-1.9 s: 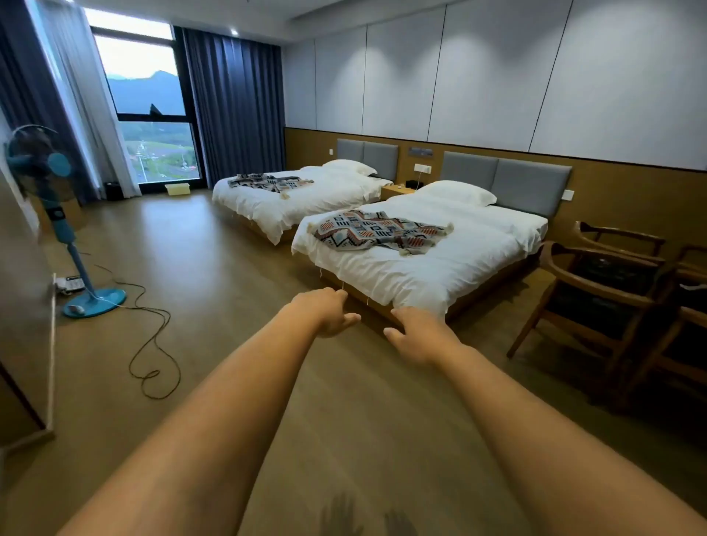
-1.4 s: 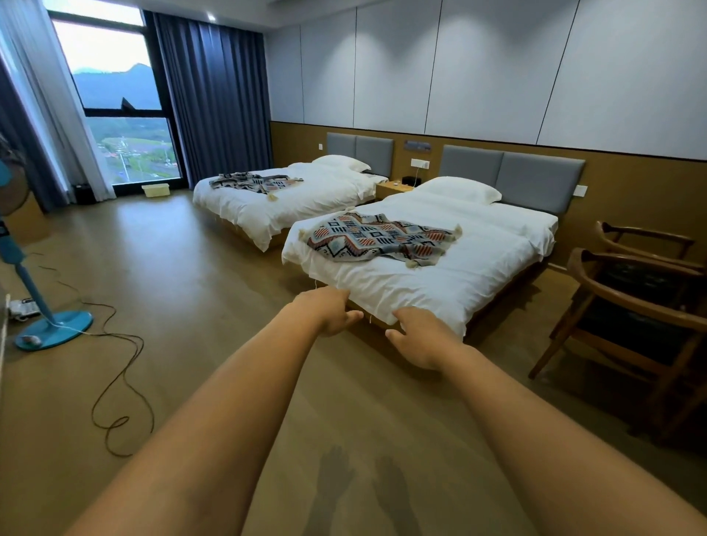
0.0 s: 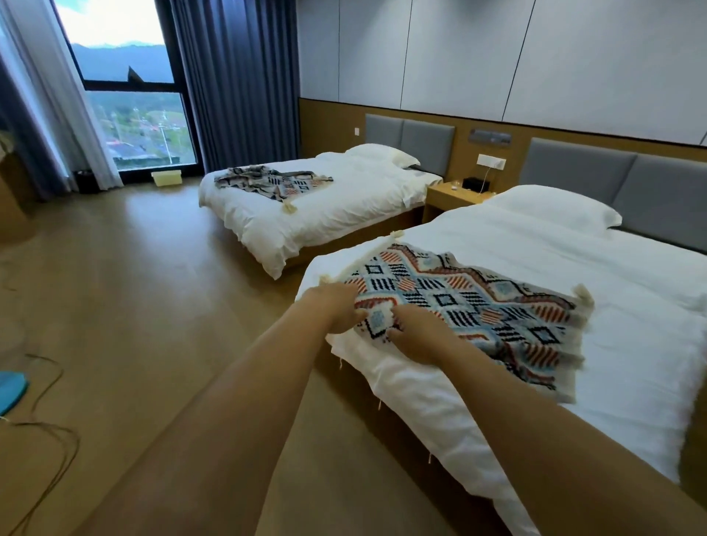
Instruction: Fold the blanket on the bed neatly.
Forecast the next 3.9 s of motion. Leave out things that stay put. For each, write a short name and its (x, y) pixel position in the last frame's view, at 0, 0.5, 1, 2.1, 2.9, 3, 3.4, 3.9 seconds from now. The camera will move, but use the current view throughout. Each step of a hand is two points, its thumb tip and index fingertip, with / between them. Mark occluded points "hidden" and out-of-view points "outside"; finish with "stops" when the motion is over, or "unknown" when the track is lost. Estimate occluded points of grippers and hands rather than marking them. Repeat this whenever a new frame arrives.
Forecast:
patterned knit blanket with tassels: (455, 304) (455, 304) (455, 304) (455, 304) (427, 270) (432, 272) (431, 271) (434, 263)
left hand: (368, 311)/(359, 294) (366, 235)/(359, 226) (378, 214)/(376, 210) (393, 248)/(382, 246) (423, 218)/(422, 219) (423, 225)/(423, 225) (426, 230)/(423, 229) (401, 235)/(393, 238)
right hand: (386, 327)/(387, 319) (377, 241)/(382, 237) (387, 219)/(392, 217) (404, 252)/(417, 248) (435, 226)/(439, 229) (429, 233)/(437, 232) (428, 236)/(437, 231) (408, 240)/(417, 239)

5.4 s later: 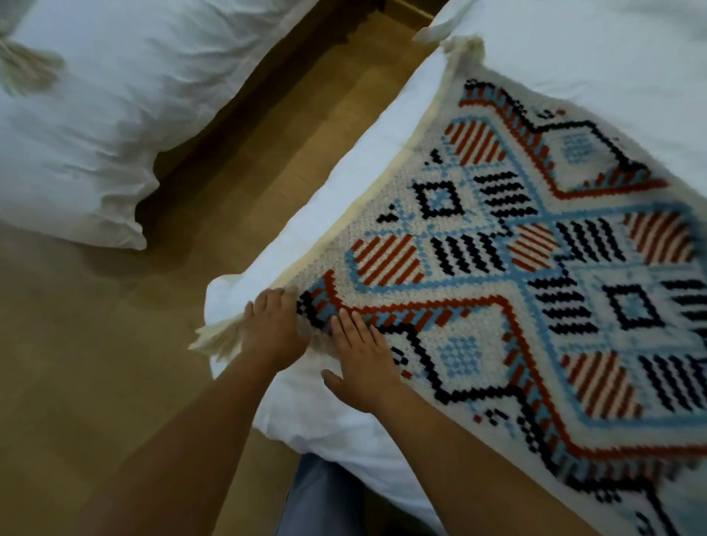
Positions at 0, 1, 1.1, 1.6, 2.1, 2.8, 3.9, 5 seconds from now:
patterned knit blanket with tassels: (552, 282) (659, 357) (659, 357) (693, 397) outside outside (705, 316) (646, 341)
left hand: (308, 327)/(291, 281) outside outside outside outside outside outside outside
right hand: (320, 364)/(335, 311) outside outside outside outside outside outside outside

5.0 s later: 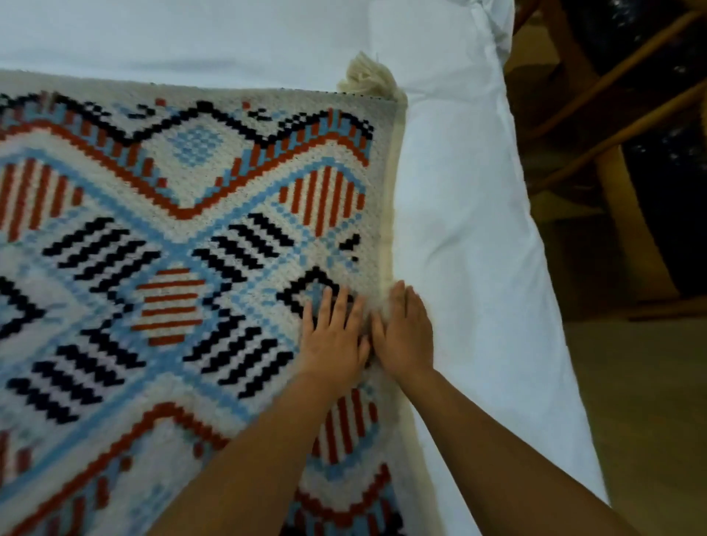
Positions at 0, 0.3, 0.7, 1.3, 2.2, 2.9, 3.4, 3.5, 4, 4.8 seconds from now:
patterned knit blanket with tassels: (155, 304) (155, 304) (91, 335) outside outside outside outside outside outside outside
left hand: (367, 327)/(358, 287) (384, 480)/(367, 424) outside outside outside outside outside outside outside outside
right hand: (375, 309)/(401, 280) (388, 434)/(403, 427) (390, 518)/(387, 503) (215, 474)/(223, 479) outside outside outside outside outside outside

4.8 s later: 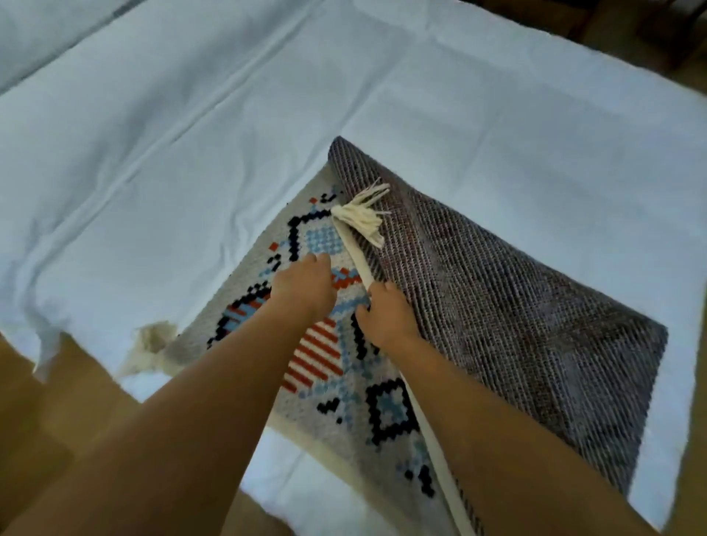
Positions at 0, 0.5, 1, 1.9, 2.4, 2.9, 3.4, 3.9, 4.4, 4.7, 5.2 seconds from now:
patterned knit blanket with tassels: (442, 332) (434, 330) (426, 330) (372, 335) (345, 327) (401, 354) (411, 346) (419, 353) (425, 358) (426, 356) (509, 385)
left hand: (329, 279)/(322, 263) (350, 227)/(351, 207) (267, 271)/(266, 263) (143, 387)/(158, 345) (84, 398)/(85, 395) (267, 435)/(282, 409) (345, 449)/(355, 438) (362, 469)/(371, 440) (342, 474)/(350, 462) (451, 491)/(450, 477) outside/(636, 489)
right hand: (361, 299)/(371, 295) (357, 270)/(366, 262) (319, 298)/(322, 297) (211, 399)/(222, 390) (182, 404)/(190, 391) (319, 450)/(324, 431) (398, 500)/(403, 490) (390, 513)/(405, 508) (390, 511)/outside outside outside

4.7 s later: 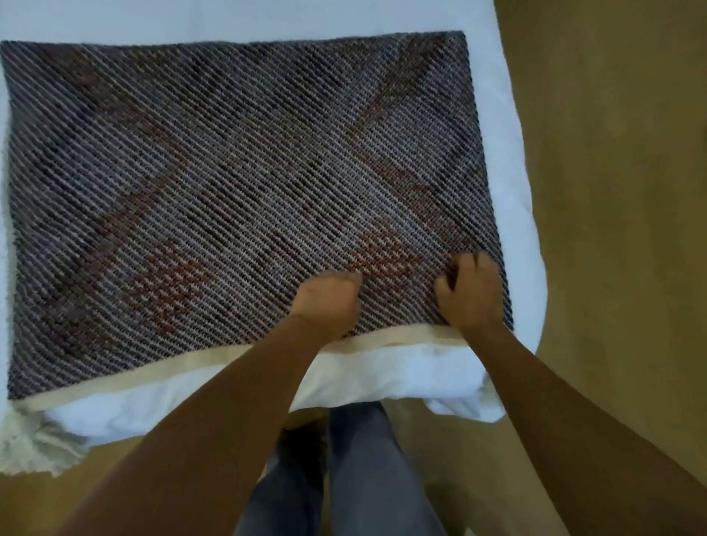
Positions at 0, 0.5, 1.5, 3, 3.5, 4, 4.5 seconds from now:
patterned knit blanket with tassels: (260, 199) (352, 173) (185, 204) (114, 227) (147, 207) (157, 202) (156, 196)
left hand: (354, 291)/(352, 282) (516, 208)/(490, 185) (141, 185)/(119, 192) (17, 383)/(4, 388) (14, 195)/(12, 194) (51, 59)/(51, 74) (29, 69)/(23, 71)
right hand: (443, 278)/(457, 269) (480, 244)/(492, 255) (126, 256)/(142, 232) (5, 418)/(13, 420) (40, 235)/(53, 238) (61, 105)/(70, 81) (67, 73)/(73, 72)

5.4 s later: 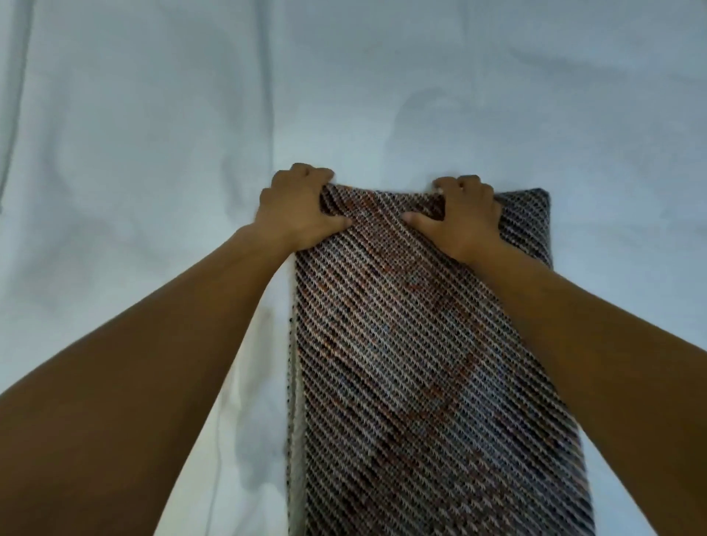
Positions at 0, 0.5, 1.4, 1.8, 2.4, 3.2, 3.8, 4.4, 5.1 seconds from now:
patterned knit blanket with tassels: (431, 365) (437, 381) outside outside outside outside outside outside outside
left hand: (354, 216)/(331, 168) (368, 220)/(330, 203) outside outside outside/(510, 467) (559, 513)/(516, 461) (603, 531)/(555, 501) (487, 513)/(457, 459) (339, 431)/(347, 431)
right hand: (406, 212)/(436, 184) (471, 229)/(523, 213) outside outside (621, 475)/(546, 501) (556, 448)/(526, 433) (519, 412)/(518, 380) (507, 444)/(512, 389) (358, 488)/(374, 412)

